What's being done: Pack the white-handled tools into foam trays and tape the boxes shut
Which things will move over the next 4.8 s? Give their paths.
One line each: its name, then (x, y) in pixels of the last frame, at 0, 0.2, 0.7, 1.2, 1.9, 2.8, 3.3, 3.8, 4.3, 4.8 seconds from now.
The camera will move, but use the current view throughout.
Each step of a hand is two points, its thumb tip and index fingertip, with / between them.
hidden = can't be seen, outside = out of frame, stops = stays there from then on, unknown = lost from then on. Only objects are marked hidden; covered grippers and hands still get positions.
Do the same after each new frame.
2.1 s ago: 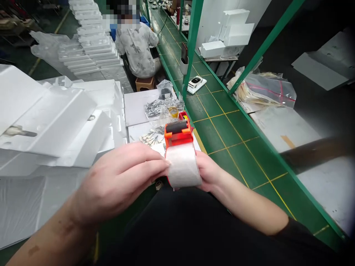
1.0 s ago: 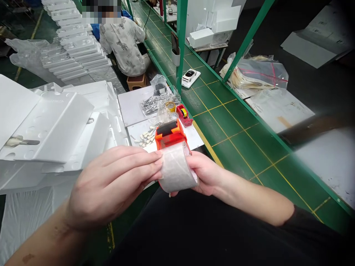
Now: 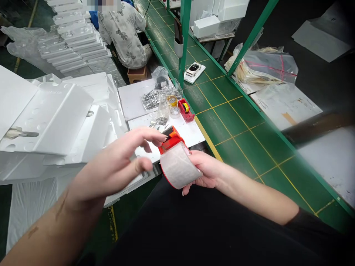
orange packing tape dispenser: (177, 157) (178, 158) (177, 155) (175, 156) (183, 166) (180, 167) (175, 165) (175, 171) (182, 168) (189, 154)
left hand: (160, 164)/(169, 142) (170, 167)/(175, 153) (165, 170)/(170, 150) (157, 161)/(164, 158) (161, 140)/(159, 144) (158, 171)/(169, 160) (153, 154)/(155, 146) (158, 146)/(161, 148) (159, 142)/(158, 140) (138, 147)/(144, 149)
right hand: (179, 168)/(167, 161) (178, 168)/(167, 162) (178, 164)/(168, 159) (177, 166)/(167, 161) (184, 176)/(179, 171) (180, 174)/(170, 168) (179, 170)/(168, 161) (181, 176)/(174, 173) (189, 173)/(178, 169) (196, 155)/(180, 143)

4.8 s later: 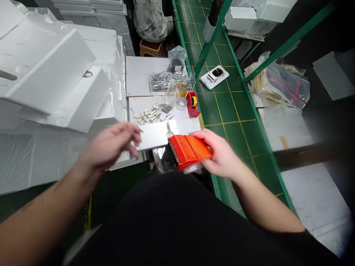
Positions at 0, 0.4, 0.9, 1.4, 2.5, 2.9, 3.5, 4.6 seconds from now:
orange packing tape dispenser: (190, 151) (194, 144) (219, 135) (203, 132) (193, 128) stops
white foam box with packed tool: (154, 136) (154, 136) (154, 136) (154, 136) (154, 136) (154, 136) (154, 136) (161, 132)
clear tape strip: hidden hidden (171, 131) (195, 129) (154, 159) (156, 164) (158, 150) (159, 148)
left hand: (142, 130)/(147, 134) (170, 141)/(167, 149) (146, 125)/(143, 129) (194, 127)/(190, 130) (147, 154)/(150, 161) (141, 170)/(142, 164) (152, 159)/(148, 152) (141, 156)/(142, 150)
right hand: (201, 156)/(189, 138) (205, 140)/(195, 124) (233, 134)/(230, 118) (204, 131)/(204, 127) (167, 155)/(156, 155) (166, 162)/(167, 163) (165, 148)/(165, 150) (178, 146)/(180, 139)

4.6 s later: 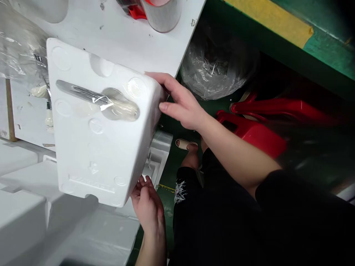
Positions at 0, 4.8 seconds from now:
orange packing tape dispenser: (153, 10) outside
white foam box with packed tool: (103, 124) (32, 133)
right hand: (169, 99)/(157, 77) outside

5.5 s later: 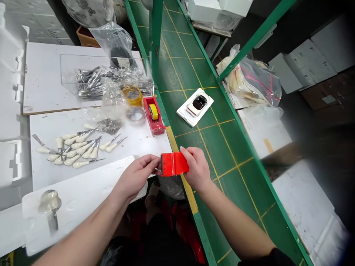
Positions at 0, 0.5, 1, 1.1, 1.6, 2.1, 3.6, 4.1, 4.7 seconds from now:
orange packing tape dispenser: (174, 164) (175, 162) (171, 159) (164, 157) (156, 154) (155, 156) stops
white foam box with packed tool: (78, 203) (78, 203) (78, 203) (78, 203) (78, 203) (78, 203) (78, 203) (78, 203) (107, 201)
clear tape strip: hidden (140, 164) (125, 161) (135, 158) (97, 207) hidden (113, 207) (84, 219) (81, 227)
left hand: (160, 158)/(162, 165) (122, 160)/(120, 167) (92, 158)/(87, 166) (123, 155)/(118, 162) (58, 227)/(59, 225) unknown
right hand: (186, 159)/(181, 147) (186, 161)/(179, 150) (183, 159)/(174, 150) (174, 158)/(168, 150) (160, 156)/(166, 149) outside (138, 195)/(144, 192) (105, 207)/(103, 209) (104, 209)/(104, 208)

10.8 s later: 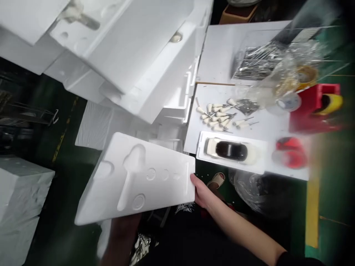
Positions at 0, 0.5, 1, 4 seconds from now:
white foam lid with empty recess: (139, 179) (256, 160) (240, 148) (269, 136)
left hand: (118, 186)/(101, 177) (200, 156)/(192, 150) (200, 144)/(192, 142) (314, 6)/(302, 9)
right hand: (190, 178)/(182, 172) (290, 171)/(286, 152) (270, 155)/(266, 147) (312, 149)/(301, 152)

